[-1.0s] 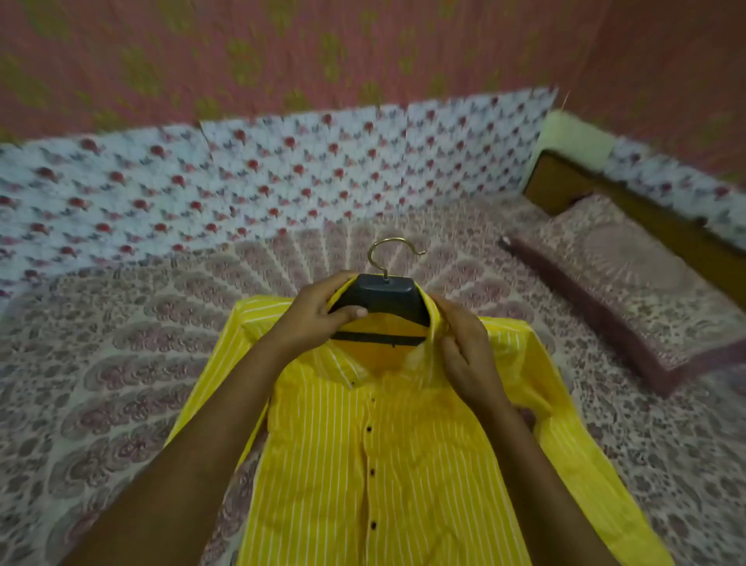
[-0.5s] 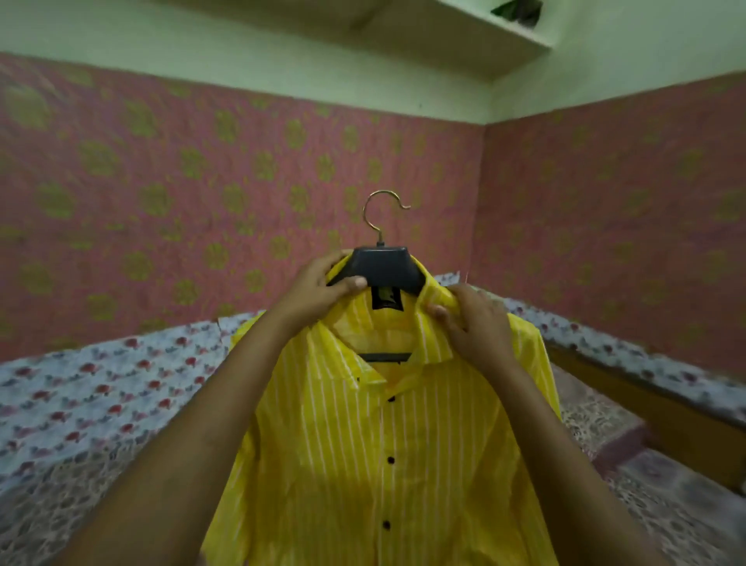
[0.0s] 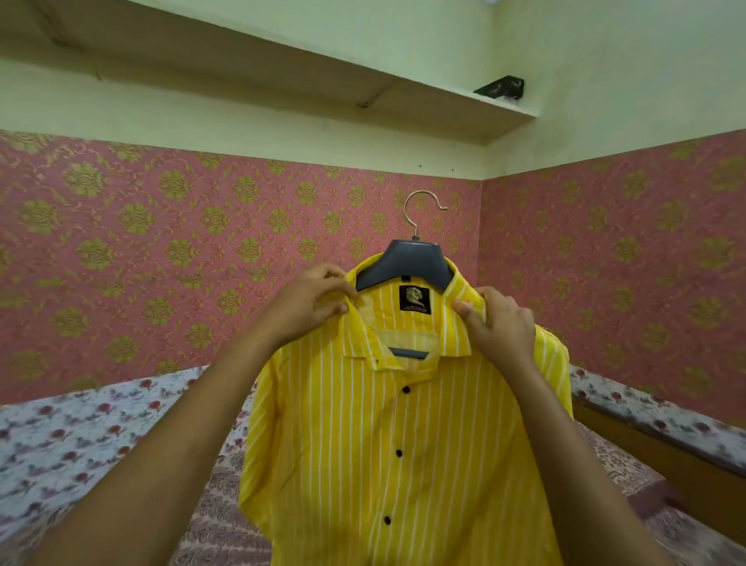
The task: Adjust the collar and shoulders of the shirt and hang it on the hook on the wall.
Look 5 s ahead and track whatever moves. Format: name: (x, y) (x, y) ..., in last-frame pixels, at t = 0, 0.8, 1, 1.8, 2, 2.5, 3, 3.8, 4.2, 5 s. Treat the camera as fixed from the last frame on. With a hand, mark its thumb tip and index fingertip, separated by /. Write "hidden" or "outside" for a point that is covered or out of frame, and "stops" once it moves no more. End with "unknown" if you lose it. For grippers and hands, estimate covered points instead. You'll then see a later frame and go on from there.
yellow striped shirt on black hanger: (403, 414) (463, 436) (460, 442) (422, 435) (421, 435) (419, 435) (428, 428) (409, 434) (412, 432) (418, 431)
left hand: (345, 307)/(360, 297) (349, 328)/(351, 323) (341, 324)/(343, 326) (294, 313)/(298, 316) (338, 295)/(342, 287) (402, 298)/(397, 266) (402, 297)/(402, 261) (384, 295)/(379, 267) (386, 297)/(381, 269) (366, 282)/(383, 260)
right hand: (458, 300)/(472, 293) (501, 318)/(512, 311) (505, 323)/(513, 318) (481, 310)/(494, 305) (478, 310)/(491, 303) (494, 309)/(497, 302) (535, 290)/(535, 307) (531, 305)/(526, 319) (575, 341)/(564, 354) (481, 301)/(494, 310)

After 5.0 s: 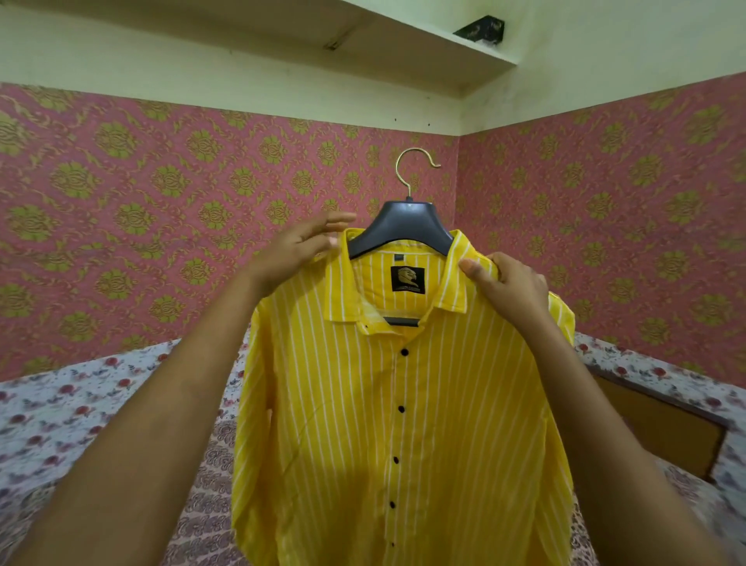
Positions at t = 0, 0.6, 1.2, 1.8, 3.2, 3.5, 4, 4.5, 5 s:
yellow striped shirt on black hanger: (402, 397) (417, 407) (408, 412) (459, 462) hidden hidden hidden hidden hidden
left hand: (342, 243)/(361, 218) (348, 291)/(361, 282) (371, 269)/(360, 245) (422, 285)/(400, 282) unknown
right hand: (466, 261)/(479, 270) (466, 262)/(492, 275) (487, 265)/(517, 287) (551, 296)/(613, 332) unknown

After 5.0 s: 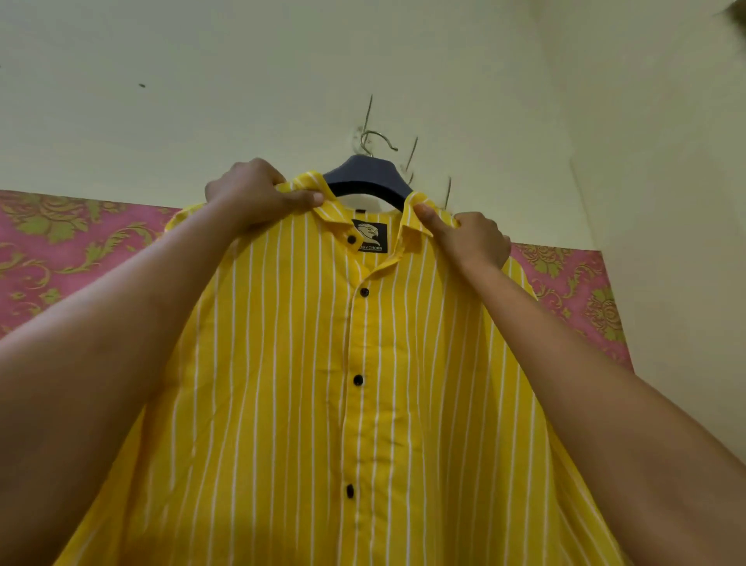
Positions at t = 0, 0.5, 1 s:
yellow striped shirt on black hanger: (359, 373) (386, 373) (401, 396)
left hand: (324, 194)/(283, 205) (363, 203)/(322, 210) (364, 224)/(324, 209)
right hand: (419, 205)/(451, 243) (450, 218)/(480, 255) (459, 243)/(481, 245)

